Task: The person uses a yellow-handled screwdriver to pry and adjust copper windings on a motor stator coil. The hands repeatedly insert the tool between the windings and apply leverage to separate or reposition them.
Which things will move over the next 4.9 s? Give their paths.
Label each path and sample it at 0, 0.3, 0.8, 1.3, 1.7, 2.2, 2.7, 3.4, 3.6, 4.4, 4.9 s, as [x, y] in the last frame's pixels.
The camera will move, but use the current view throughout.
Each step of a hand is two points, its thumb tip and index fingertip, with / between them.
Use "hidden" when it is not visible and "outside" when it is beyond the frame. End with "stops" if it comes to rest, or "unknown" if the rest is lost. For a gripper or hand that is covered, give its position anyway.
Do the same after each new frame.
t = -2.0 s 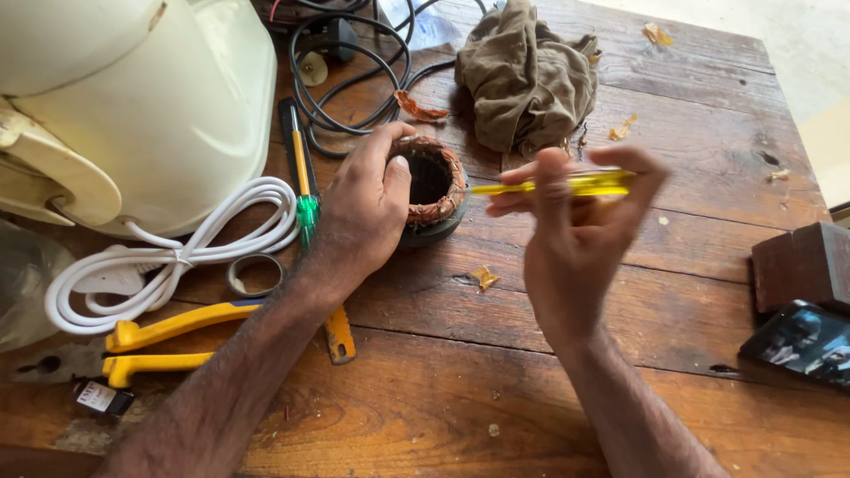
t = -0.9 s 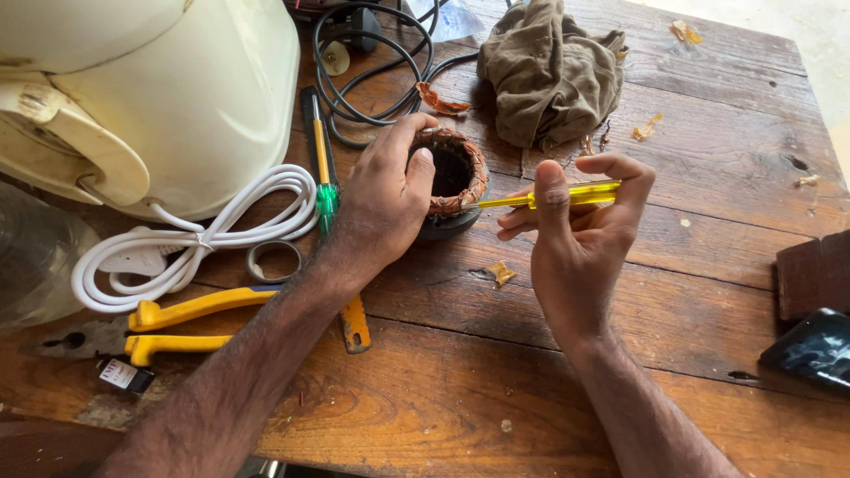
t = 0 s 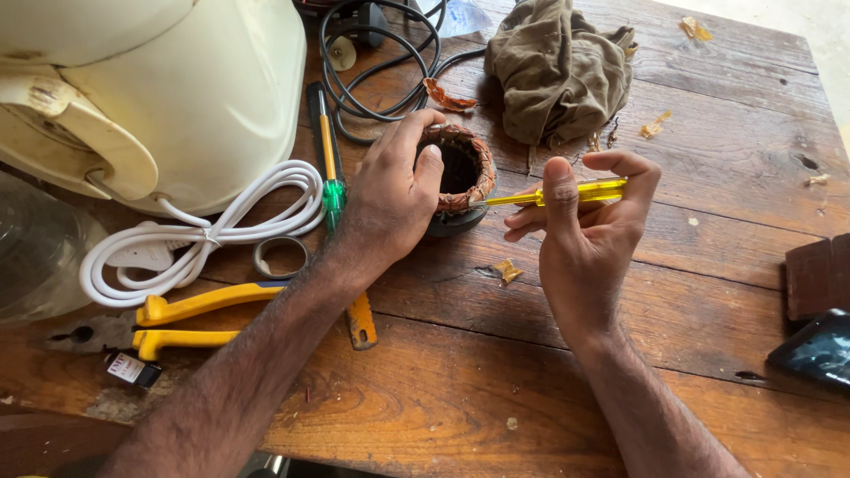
yellow-handled screwdriver: [568, 194] [569, 194] [575, 191] [578, 184] [610, 168] [616, 166] [631, 166] [628, 158] [612, 167] [620, 175] [593, 179]
right hand: [556, 170]/[589, 161] [557, 168]/[586, 161] [559, 164]/[589, 156] [569, 151]/[616, 139] [590, 134]/[635, 132] [588, 138]/[634, 132] [599, 136]/[661, 120] [596, 127]/[649, 115] [576, 132]/[627, 124] [604, 132]/[655, 130] [571, 139]/[622, 127]

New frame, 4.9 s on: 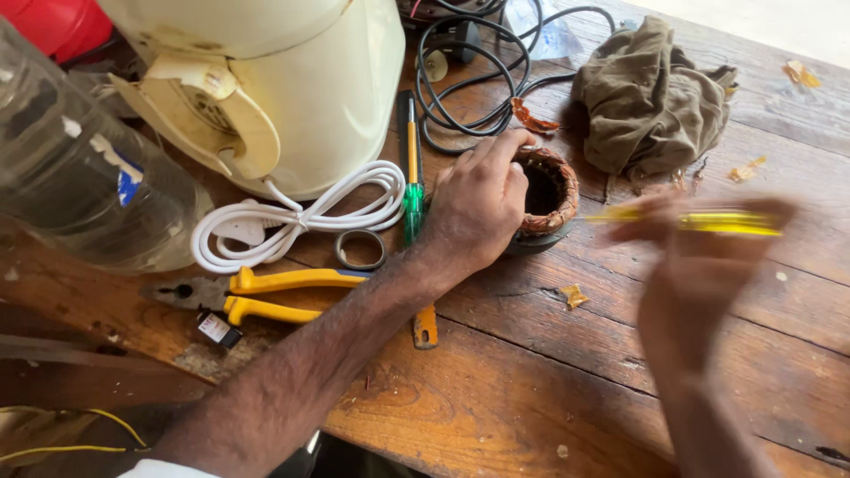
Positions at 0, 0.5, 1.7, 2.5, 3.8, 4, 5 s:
yellow-handled screwdriver: [697, 222] [692, 227] [708, 217] [681, 216] [676, 258] [612, 256] [626, 242]
copper-wound motor stator: [538, 198] [535, 197] [531, 198] [525, 203] [521, 203] stops
left hand: [515, 165]/[525, 137] [516, 165]/[523, 137] [545, 247]/[561, 137] [515, 159]/[532, 138] [511, 160]/[529, 139] [508, 158]/[528, 136] [530, 192]/[510, 200]
right hand: [680, 179]/[738, 174] [676, 189]/[746, 180] [683, 188]/[766, 174] [661, 200]/[712, 184] [622, 239]/[689, 240] [618, 245]/[679, 249] [608, 236]/[636, 232]

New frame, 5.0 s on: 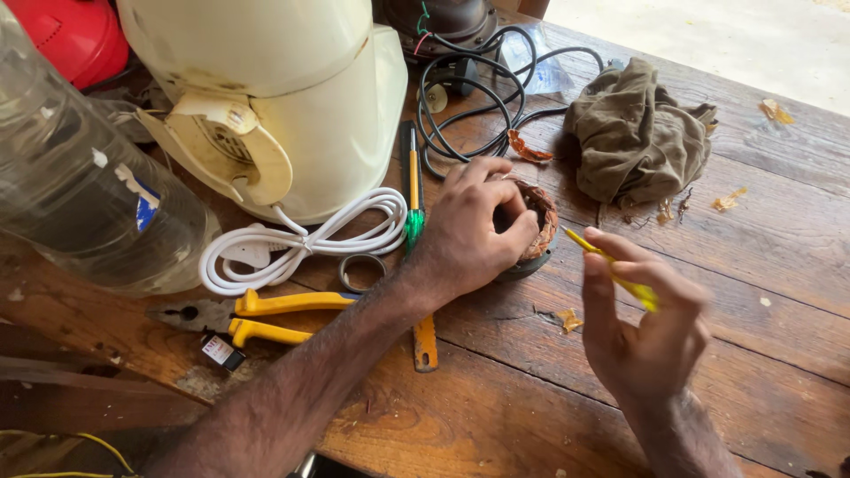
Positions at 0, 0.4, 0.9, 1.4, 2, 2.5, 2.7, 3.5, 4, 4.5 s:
yellow-handled screwdriver: [619, 271] [635, 288] [622, 286] [629, 276] [656, 280] [653, 277] [651, 279] [664, 288] [685, 264] [663, 218]
left hand: [529, 222]/[510, 228] [527, 226]/[505, 235] [533, 230]/[509, 237] [563, 237]/[560, 212] [566, 251]/[562, 230] [567, 256]/[568, 230] [560, 253]/[570, 226] [558, 253]/[572, 233] [598, 261]/[593, 187] [598, 260]/[608, 218]
right hand: [603, 265]/[628, 262] [602, 275]/[632, 284] [589, 278]/[617, 289] [606, 274]/[647, 280] [632, 273]/[683, 281] [628, 269]/[682, 280] [628, 273]/[681, 279] [636, 281]/[694, 288] [690, 247]/[737, 248] [653, 222]/[671, 198]

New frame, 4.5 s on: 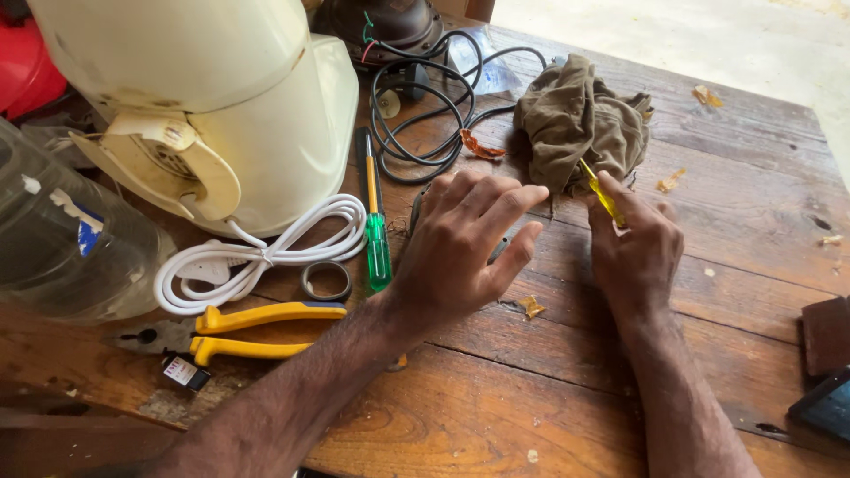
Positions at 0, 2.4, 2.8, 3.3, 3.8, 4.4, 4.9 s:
yellow-handled screwdriver: [602, 195] hidden hidden [608, 231] [560, 253] [552, 250] [554, 238]
left hand: [534, 231]/[538, 192] [516, 227]/[530, 195] [520, 230]/[519, 185] [508, 233]/[489, 196] [486, 211]/[480, 186] [485, 210]/[493, 181] [487, 213]/[489, 185]

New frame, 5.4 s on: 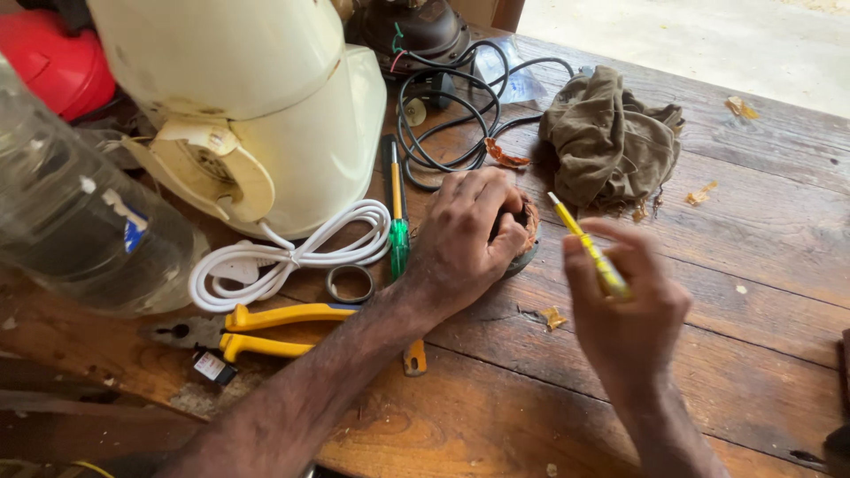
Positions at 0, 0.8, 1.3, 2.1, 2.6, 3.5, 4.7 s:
yellow-handled screwdriver: [592, 252] [627, 237] [626, 251] [617, 260] [674, 272] [630, 260] [656, 282]
left hand: [514, 223]/[509, 203] [533, 244]/[508, 223] [518, 280]/[517, 199] [491, 196]/[496, 159] stops
right hand: [577, 240]/[593, 230] [602, 233]/[607, 223] [605, 235]/[658, 229] [616, 238]/[676, 247] [640, 250]/[695, 262] [628, 248]/[678, 248] [643, 253]/[692, 257]

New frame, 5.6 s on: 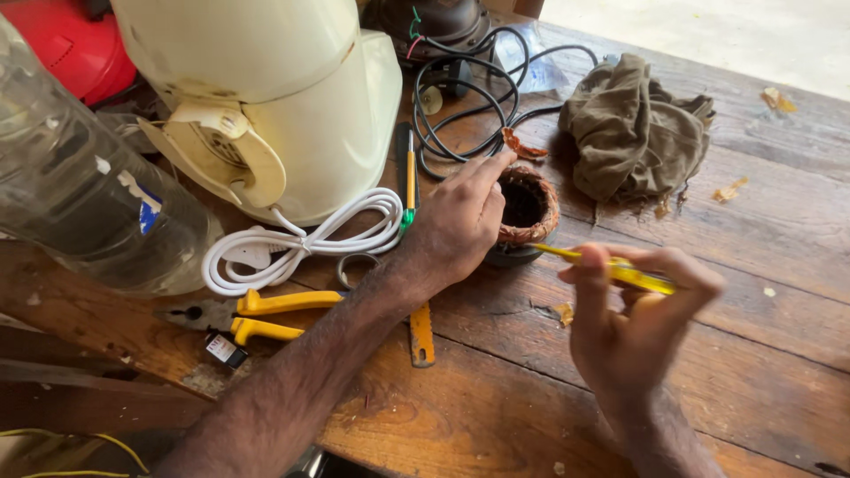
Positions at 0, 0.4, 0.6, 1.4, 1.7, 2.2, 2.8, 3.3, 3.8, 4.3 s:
yellow-handled screwdriver: [611, 268] [591, 267] [595, 254] [605, 161] [658, 183] [657, 186] [611, 190] [630, 180] [646, 197] [621, 201]
copper-wound motor stator: [521, 215] [519, 214] [520, 214] [528, 169] stops
left hand: [495, 186]/[504, 150] [495, 187]/[502, 150] [495, 185]/[504, 151] [518, 165]/[510, 145] [538, 213]/[519, 188] [538, 216]/[517, 188] [544, 219]/[523, 190] stops
right hand: [585, 255]/[639, 257] [567, 257]/[617, 256] [579, 237]/[625, 228] [601, 145]/[642, 143] [649, 167]/[692, 161] [649, 165]/[681, 169] [598, 170]/[640, 169] [614, 164]/[656, 161] [620, 182]/[667, 172] [591, 193]/[643, 182]

